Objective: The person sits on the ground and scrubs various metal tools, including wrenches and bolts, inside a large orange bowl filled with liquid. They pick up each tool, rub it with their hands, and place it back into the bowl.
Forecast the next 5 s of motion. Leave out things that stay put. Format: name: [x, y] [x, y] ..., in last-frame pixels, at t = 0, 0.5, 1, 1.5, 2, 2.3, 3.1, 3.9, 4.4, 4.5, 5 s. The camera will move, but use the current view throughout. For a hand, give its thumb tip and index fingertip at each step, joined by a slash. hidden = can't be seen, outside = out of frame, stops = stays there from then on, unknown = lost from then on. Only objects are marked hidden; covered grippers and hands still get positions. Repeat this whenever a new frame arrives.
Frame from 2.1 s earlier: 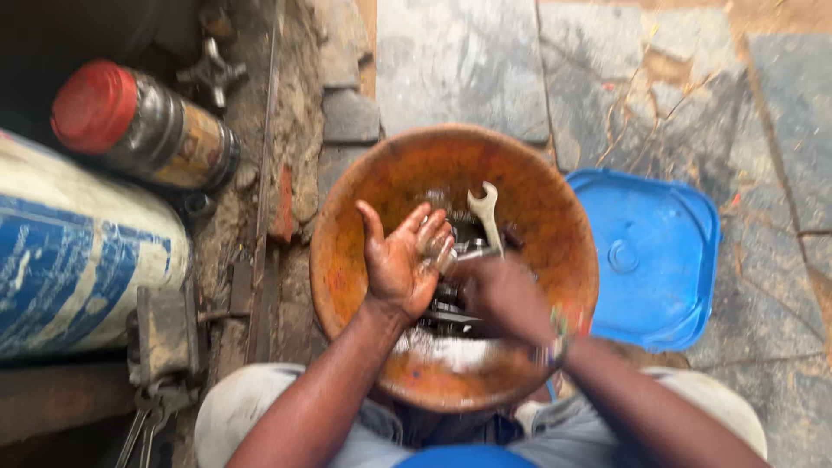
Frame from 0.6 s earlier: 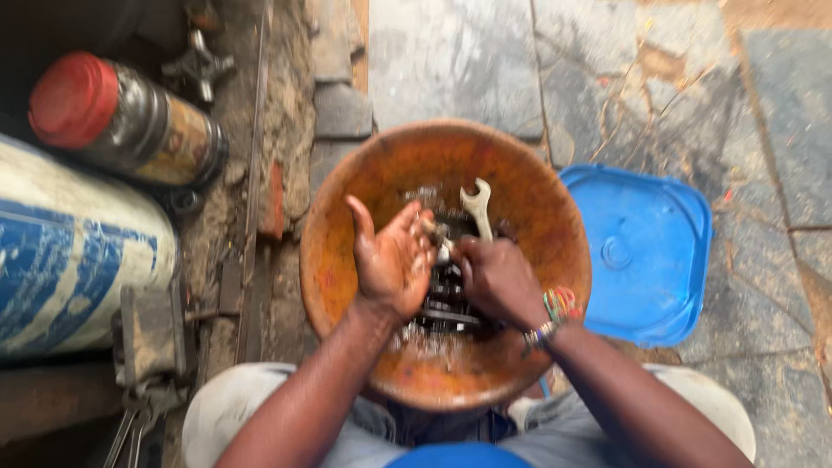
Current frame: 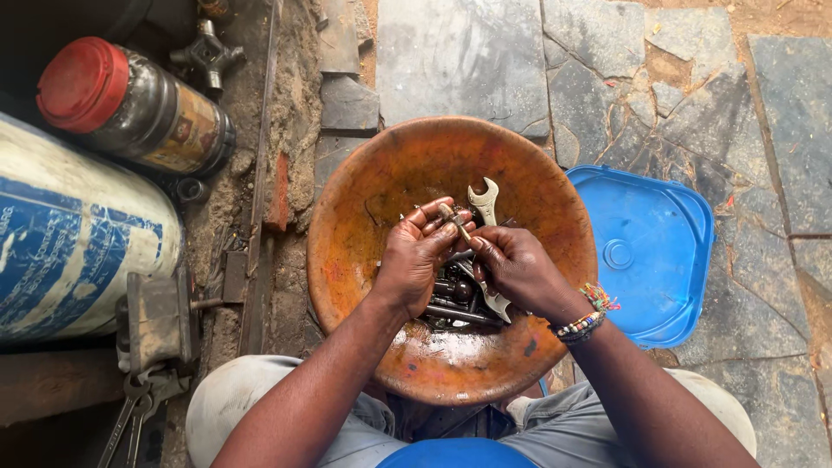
small metal bushing: [446, 212] [428, 218] [429, 224] [441, 220] [427, 239] [421, 250] [435, 218] [407, 216] [427, 216] [434, 218] [418, 238]
thin cream-handled brush: [465, 235] [453, 241] [452, 240] [454, 233] [451, 252] [445, 267] [466, 234] [460, 276] [467, 239] [468, 239] [445, 252]
left hand: [451, 227]/[450, 204] [449, 218]/[430, 202] [448, 214]/[451, 203] [440, 216]/[438, 212] [375, 204]/[428, 205] [370, 199]/[431, 207] [443, 212]/[441, 212] [407, 198]/[406, 196] [422, 206]/[427, 203] [428, 209]/[433, 204] [393, 190]/[434, 186]
right hand: [472, 248]/[462, 258] [454, 257]/[453, 238] [459, 262]/[447, 235] [469, 262]/[453, 234] [460, 271]/[441, 246] [457, 279]/[441, 252] [485, 252]/[471, 234] [479, 278]/[463, 267] [481, 256]/[467, 238] [478, 254]/[463, 234] [463, 268]/[438, 244]

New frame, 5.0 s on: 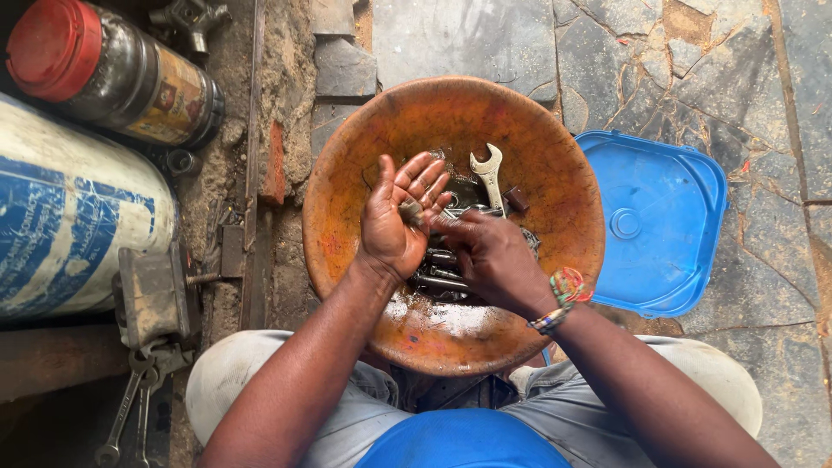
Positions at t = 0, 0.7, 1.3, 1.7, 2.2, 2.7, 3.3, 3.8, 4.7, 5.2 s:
small metal bushing: [411, 211] [429, 201] [426, 202] [435, 197] [429, 201] [409, 231] [420, 214] [421, 214] [415, 226] [424, 207]
thin cream-handled brush: [438, 225] [451, 213] [448, 213] [453, 206] [454, 214] [430, 247] [446, 228] [444, 220] [436, 240] [448, 224]
left hand: [383, 161]/[427, 156] [385, 183]/[424, 186] [362, 177]/[425, 180] [370, 180]/[423, 182] [369, 171]/[415, 171] [355, 179]/[414, 175] [361, 172]/[421, 169] [348, 176]/[412, 174] [340, 176]/[408, 168] [343, 179]/[404, 171]
right hand: [458, 241]/[431, 217] [470, 242]/[444, 212] [461, 243]/[439, 224] [466, 238]/[447, 219] [462, 240]/[444, 219] [460, 254]/[437, 236] [464, 244]/[445, 219] [459, 248]/[438, 223] stops

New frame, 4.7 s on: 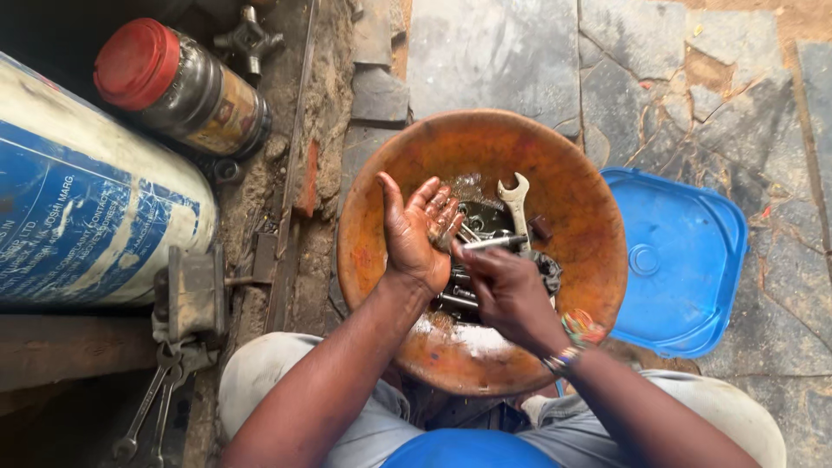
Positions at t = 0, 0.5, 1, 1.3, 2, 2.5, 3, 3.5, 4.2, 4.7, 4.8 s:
small metal bushing: [441, 239] [450, 221] [451, 217] [451, 226] [452, 223] [462, 205] [454, 208] [452, 211] [444, 199] [426, 190] [428, 189]
thin cream-handled brush: [460, 254] [474, 238] [470, 229] [470, 237] [474, 236] [483, 233] [493, 230] [552, 229] [489, 240] [477, 268] [471, 264]
left hand: [373, 187]/[435, 183] [377, 190]/[431, 186] [376, 192]/[430, 192] [376, 193]/[433, 191] [375, 192]/[433, 185] [458, 208]/[461, 187] [469, 201]/[463, 210] [462, 191]/[457, 232] [431, 174]/[440, 201] [417, 174]/[420, 189] [417, 173]/[421, 186]
right hand: [474, 268]/[460, 243] [484, 267]/[465, 239] [481, 264]/[468, 239] [480, 267]/[464, 239] [480, 271]/[463, 243] [490, 246]/[480, 218] [499, 253]/[484, 219] [524, 236]/[521, 223] [504, 258]/[497, 249] [506, 277]/[488, 264] [498, 270]/[484, 262]

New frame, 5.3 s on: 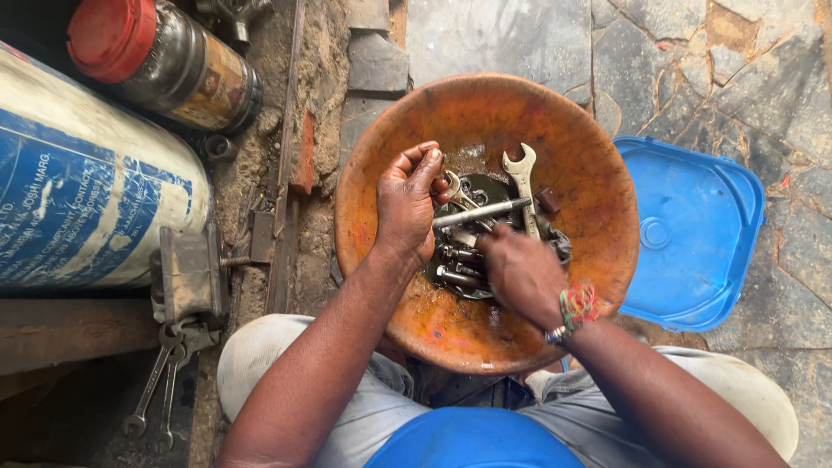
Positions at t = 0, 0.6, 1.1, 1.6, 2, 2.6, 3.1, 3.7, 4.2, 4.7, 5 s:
small metal bushing: [438, 166] [440, 162] [455, 169] [460, 209] [469, 191] [472, 182] [453, 204] [448, 211] [480, 184] [474, 186] [466, 194]
thin cream-handled brush: [481, 235] [490, 237] [506, 208] [481, 235] [492, 208] [492, 198] [481, 225] [471, 226] [500, 201] [494, 208] [487, 203]
left hand: [434, 149]/[435, 145] [433, 154]/[438, 148] [445, 159]/[455, 153] [465, 170]/[466, 170] [407, 157]/[464, 166] [416, 162]/[479, 169] [401, 152]/[467, 159] [392, 162]/[452, 164] [413, 161]/[466, 167] [409, 153]/[453, 154] [400, 158]/[464, 162]
right hand: [495, 249]/[494, 248] [510, 250]/[498, 241] [526, 227]/[504, 213] [492, 249]/[471, 223] [508, 235]/[486, 203] [504, 234]/[486, 206] [501, 243]/[479, 219] [494, 245]/[467, 221] [507, 234]/[487, 204] [502, 232]/[487, 207] [504, 238]/[480, 208]

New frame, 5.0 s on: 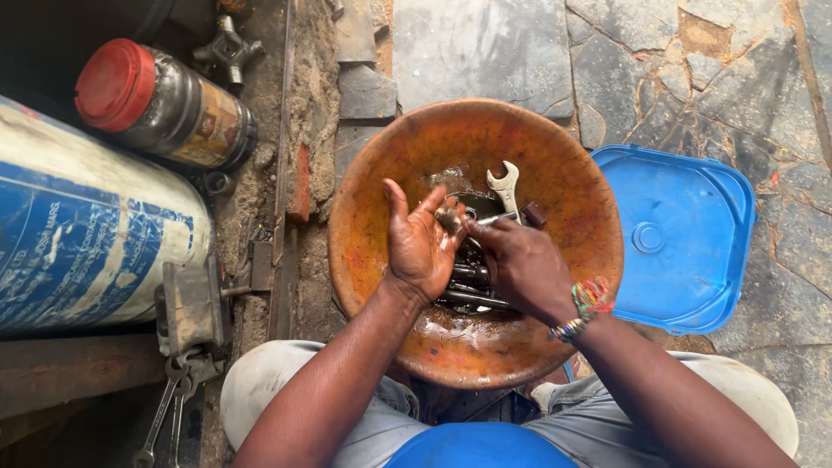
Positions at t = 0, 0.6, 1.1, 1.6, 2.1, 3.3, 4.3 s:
small metal bushing: [447, 217] [429, 245] [434, 227] [427, 236] [453, 203] [452, 212] [457, 207]
thin cream-handled brush: [467, 225] [452, 262] [454, 237] [449, 252] [470, 214] [468, 222] [476, 224]
left hand: [381, 189]/[445, 187] [374, 190]/[433, 183] [364, 187]/[423, 184] [359, 184]/[420, 174] [359, 184]/[424, 177] [364, 192]/[428, 184] [387, 186]/[438, 175]
right hand: [486, 256]/[461, 230] [471, 271]/[450, 247] [467, 264]/[450, 241] [468, 260]/[450, 238] [475, 252]/[459, 228] [473, 263]/[454, 234] [484, 244]/[467, 216]

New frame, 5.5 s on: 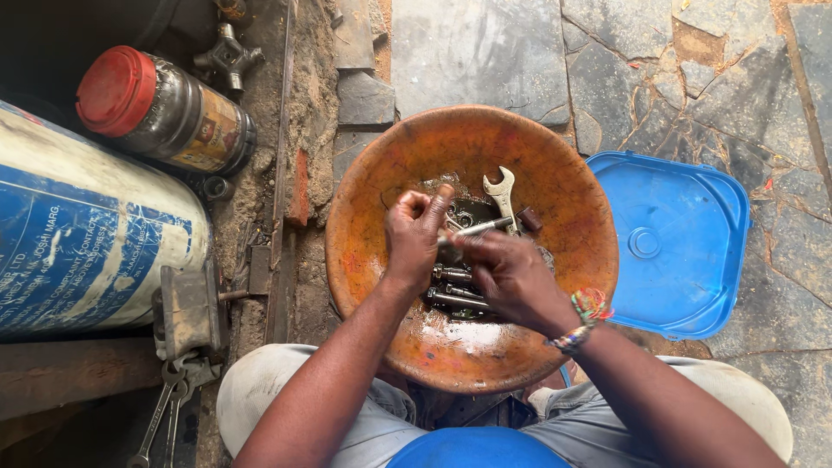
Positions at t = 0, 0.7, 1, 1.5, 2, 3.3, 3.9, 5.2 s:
small metal bushing: [435, 230] [426, 235] [422, 229] [457, 201] [430, 190] [435, 199] [437, 220] [434, 239]
thin cream-handled brush: [454, 239] [450, 252] [446, 248] [476, 219] [478, 254] [487, 237] [465, 237] [456, 253]
left hand: [440, 192]/[436, 202] [370, 187]/[429, 185] [365, 183]/[430, 183] [446, 196]/[457, 180] [416, 184]/[417, 182] [430, 194]/[430, 185] [407, 187]/[452, 180] [378, 194]/[454, 190]
right hand: [473, 267]/[449, 239] [468, 261]/[444, 230] [475, 263]/[451, 235] [496, 244]/[476, 217] [498, 265]/[480, 250] [501, 241]/[482, 234] [480, 255]/[455, 231] [483, 261]/[457, 233]

